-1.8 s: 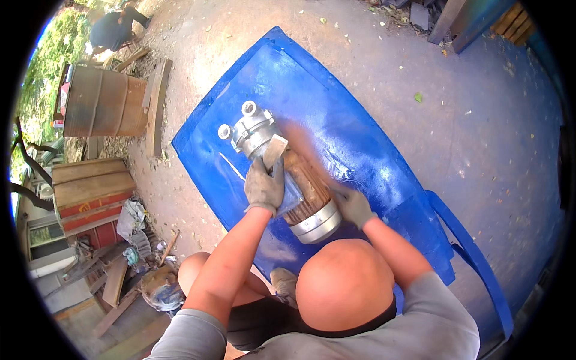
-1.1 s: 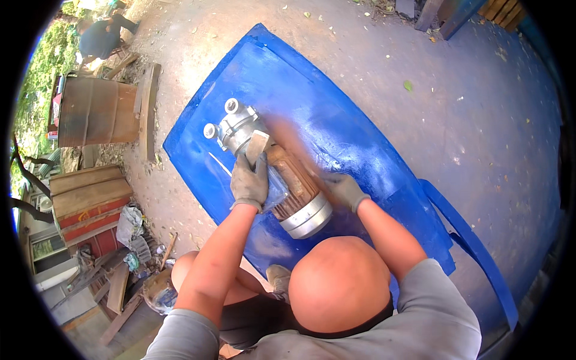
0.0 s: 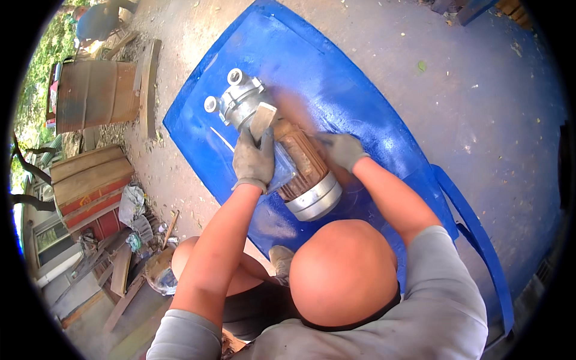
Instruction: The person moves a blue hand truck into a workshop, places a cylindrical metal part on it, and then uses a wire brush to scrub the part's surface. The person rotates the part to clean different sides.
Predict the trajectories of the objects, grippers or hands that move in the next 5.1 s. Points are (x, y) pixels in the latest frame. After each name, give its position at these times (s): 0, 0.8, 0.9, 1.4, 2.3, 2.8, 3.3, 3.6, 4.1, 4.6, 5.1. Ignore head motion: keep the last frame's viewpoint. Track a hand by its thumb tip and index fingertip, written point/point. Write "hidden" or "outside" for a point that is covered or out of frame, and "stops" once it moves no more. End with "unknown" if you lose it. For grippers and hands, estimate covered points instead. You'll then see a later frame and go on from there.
wide wooden wire brush: (260, 124) (258, 122) (258, 122) (259, 121) (262, 121) (264, 119) (263, 119) (259, 120) (241, 121) (243, 120) (246, 118)
narrow rusty brush tool: (313, 136) (320, 147) (314, 141) (322, 147) (317, 154) (300, 145) (312, 152) (296, 139) (301, 143) (292, 131) (331, 174)
left hand: (270, 129)/(255, 132) (269, 127)/(254, 130) (270, 127)/(254, 130) (271, 127)/(256, 130) (274, 127)/(259, 135) (274, 127)/(259, 134) (273, 127)/(257, 134) (267, 125)/(254, 133) (250, 123)/(244, 135) (254, 123)/(244, 134) (256, 122)/(244, 132)
right hand: (324, 142)/(318, 136) (326, 152)/(319, 147) (317, 148)/(311, 143) (331, 157)/(324, 150) (325, 159)/(318, 149) (320, 166)/(309, 150) (329, 171)/(317, 153) (315, 155)/(306, 143) (312, 157)/(306, 146) (306, 147)/(299, 135) (350, 190)/(339, 177)

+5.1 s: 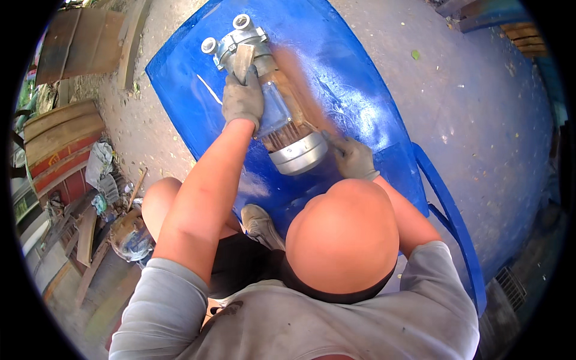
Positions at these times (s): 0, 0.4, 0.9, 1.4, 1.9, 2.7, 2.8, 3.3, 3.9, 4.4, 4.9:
wide wooden wire brush: (242, 65) (242, 67) (244, 68) (265, 66) (275, 62) (277, 63) (282, 65) (279, 63) (277, 60) (284, 62) (279, 60)
narrow rusty brush tool: (319, 131) (311, 142) (308, 140) (314, 140) (298, 139) (298, 132) (299, 136) (296, 146) (291, 135) (295, 144) (290, 142)
left hand: (253, 68)/(236, 79) (253, 69)/(236, 81) (254, 74)/(239, 82) (273, 75)/(255, 74) (282, 71)/(263, 68) stops
right hand: (335, 149)/(326, 136) (330, 160)/(319, 145) (328, 157)/(317, 142) (323, 160)/(316, 148) (307, 166)/(302, 147) (305, 153)/(299, 140) (303, 154)/(299, 141) (301, 174)/(299, 154) (294, 155)/(291, 150) (299, 167)/(294, 145) (293, 161)/(294, 147)

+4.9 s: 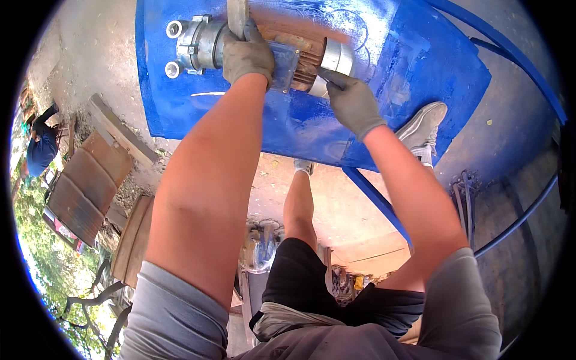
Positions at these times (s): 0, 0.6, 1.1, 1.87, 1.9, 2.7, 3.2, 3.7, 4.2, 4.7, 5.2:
wide wooden wire brush: (238, 20) (240, 16) (237, 18) (231, 20) (230, 20) (240, 23) (236, 23) (239, 22) (241, 27) (207, 58) (315, 110)
narrow rusty brush tool: (316, 70) (319, 78) (317, 75) (324, 92) (319, 84) (318, 84) (311, 78) (315, 88) (310, 86) (336, 101) (250, 3)
left hand: (253, 22)/(234, 35) (254, 19)/(234, 31) (254, 14)/(231, 23) (247, 21)/(227, 33) (247, 21)/(228, 33) (255, 19)/(237, 32) (254, 18)/(234, 30) (255, 18)/(237, 29) (251, 16)/(232, 29) (219, 62)/(216, 71) (321, 128)/(303, 115)
right hand: (333, 84)/(323, 71) (335, 91)/(322, 79) (334, 87)/(323, 79) (335, 114)/(327, 98) (330, 107)/(323, 91) (332, 93)/(323, 86) (330, 86)/(315, 79) (332, 102)/(321, 91) (322, 96)/(312, 85) (354, 112)/(345, 100) (259, 15)/(268, 6)

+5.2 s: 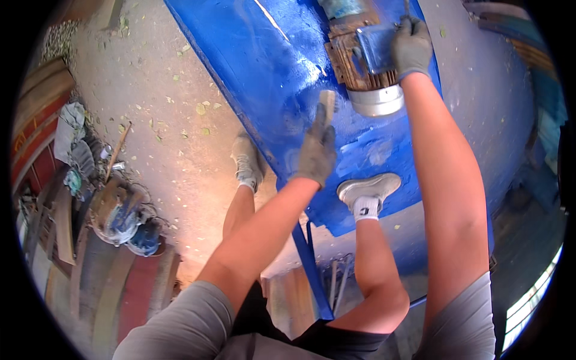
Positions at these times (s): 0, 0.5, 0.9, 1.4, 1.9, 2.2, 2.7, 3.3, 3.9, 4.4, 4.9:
rusty cylindrical pump motor: (360, 40) (349, 39) (350, 36) (349, 34) (348, 33) (346, 25) (352, 35) (352, 40) (350, 39) stops
wide wooden wire brush: (325, 111) (349, 87) (336, 58) (345, 90) (299, 76) (300, 60) stops
narrow rusty brush tool: (407, 11) (394, 7) (394, 6) (392, 10) (386, 6) (379, 5) (262, 7) (344, 75) (345, 85) (347, 88) (351, 94)
left hand: (330, 128)/(318, 105) (350, 103)/(343, 76) (343, 79)/(332, 54) (342, 97)/(338, 69) (314, 86)/(309, 66) (369, 19)/(365, 15) (279, 12)/(297, 18) (347, 103)/(341, 77) (349, 113)/(346, 88) stops
right hand: (404, 21)/(404, 24) (393, 17)/(397, 21) (393, 18)/(398, 22) (393, 23)/(397, 25) (390, 20)/(394, 20) (385, 21)/(390, 20) (388, 17)/(400, 15) (386, 12)/(395, 15) stops

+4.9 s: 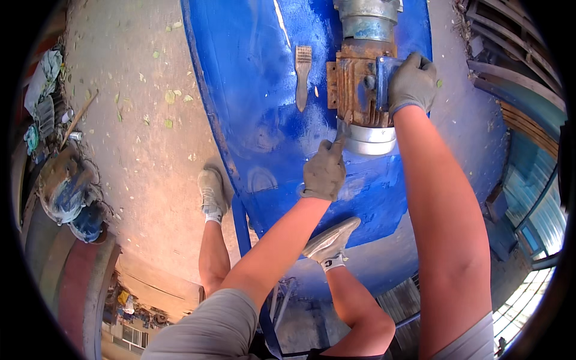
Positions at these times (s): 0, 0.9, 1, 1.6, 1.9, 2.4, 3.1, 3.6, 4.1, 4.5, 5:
narrow rusty brush tool: (345, 126) (347, 48) (346, 74) (343, 103) (338, 125) (343, 111) (341, 90) (343, 120) (343, 91) (345, 113) (341, 103)
left hand: (339, 148)/(343, 118) (336, 97)/(342, 63) (336, 116)/(343, 82) (339, 126)/(336, 104) (337, 147)/(336, 131) (337, 130)/(339, 111) (337, 116)/(339, 92) (340, 129)/(341, 103) (337, 117)/(341, 89) (337, 133)/(339, 113) (340, 121)/(340, 100)
right hand: (418, 55)/(418, 61) (415, 50)/(416, 57) (415, 52)/(415, 59) (416, 49)/(416, 56) (414, 49)/(417, 57) (415, 50)/(416, 56) (415, 47)/(416, 52) (418, 48)/(418, 54) (418, 49)/(418, 55) (418, 42)/(420, 49) (417, 36)/(419, 41)

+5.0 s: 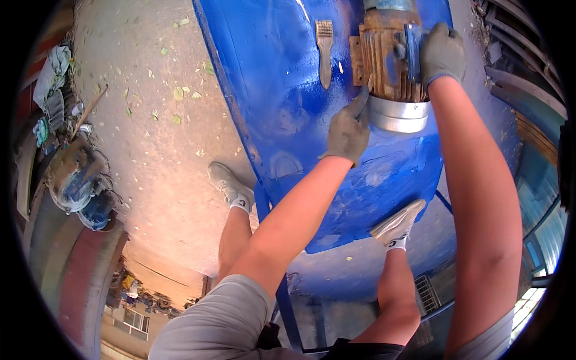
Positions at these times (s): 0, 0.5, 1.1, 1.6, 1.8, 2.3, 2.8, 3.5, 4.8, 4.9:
rusty cylindrical pump motor: (393, 43) (398, 19) (404, 14) (405, 6) (406, 4) (405, 3) (402, 2) (408, 6) stops
narrow rusty brush tool: (368, 87) (380, 68) (381, 53) (382, 22) (389, 47) (384, 60) outside (388, 46) (387, 37) (376, 7)
left hand: (367, 105)/(367, 84) (379, 93)/(377, 69) (376, 79)/(375, 56) (389, 49)/(382, 31) (394, 62)/(386, 42) (383, 80)/(380, 60) (374, 13)/outside (388, 62)/(384, 38) (386, 53)/(382, 34) (377, 29)/(374, 10)
right hand: (444, 23)/(445, 29) (446, 4)/(449, 10) outside/(444, 3) outside outside outside outside outside outside outside

